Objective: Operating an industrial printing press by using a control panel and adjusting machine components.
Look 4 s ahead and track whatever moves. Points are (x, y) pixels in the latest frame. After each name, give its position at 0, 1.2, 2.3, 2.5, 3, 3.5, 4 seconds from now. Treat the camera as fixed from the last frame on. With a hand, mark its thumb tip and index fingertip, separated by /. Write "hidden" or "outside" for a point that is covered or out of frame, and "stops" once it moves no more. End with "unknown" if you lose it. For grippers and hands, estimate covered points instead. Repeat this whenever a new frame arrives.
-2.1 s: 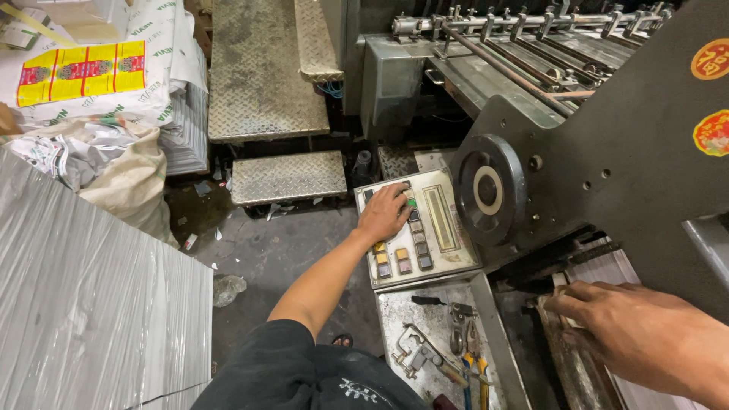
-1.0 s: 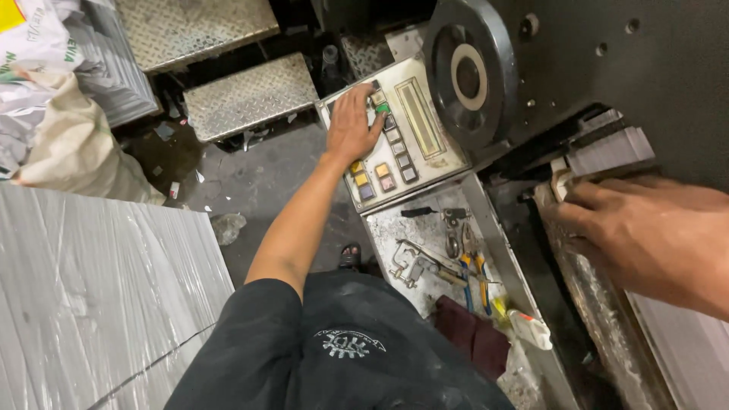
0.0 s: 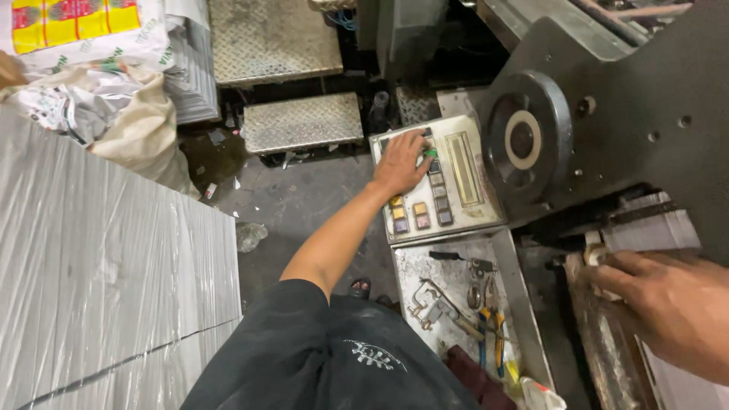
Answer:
left hand: (431, 158)/(426, 144) (428, 156)/(423, 141) (433, 161)/(432, 132) (439, 159)/(438, 131) stops
right hand: (605, 311)/(587, 273) (599, 301)/(591, 270) (603, 314)/(585, 273) (629, 315)/(610, 287) (627, 312)/(614, 294) (629, 295)/(633, 290) (609, 333)/(621, 315)

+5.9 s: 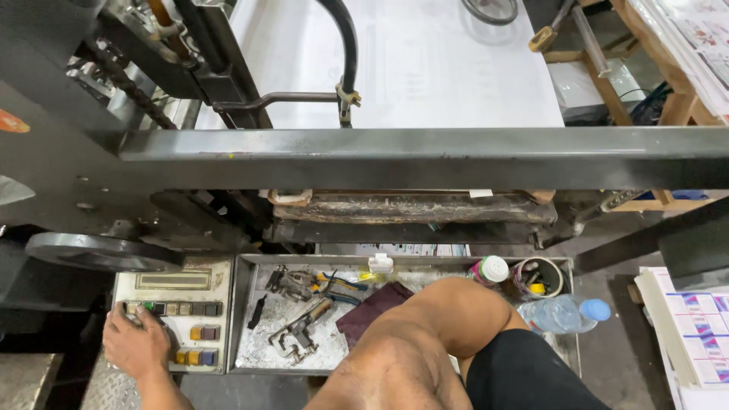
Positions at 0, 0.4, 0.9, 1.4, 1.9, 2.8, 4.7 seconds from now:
left hand: (141, 308)/(121, 308) (137, 312)/(112, 311) (136, 315)/(106, 316) (133, 310)/(106, 313) (135, 311)/(106, 312) (131, 314)/(105, 312) (126, 315)/(100, 314)

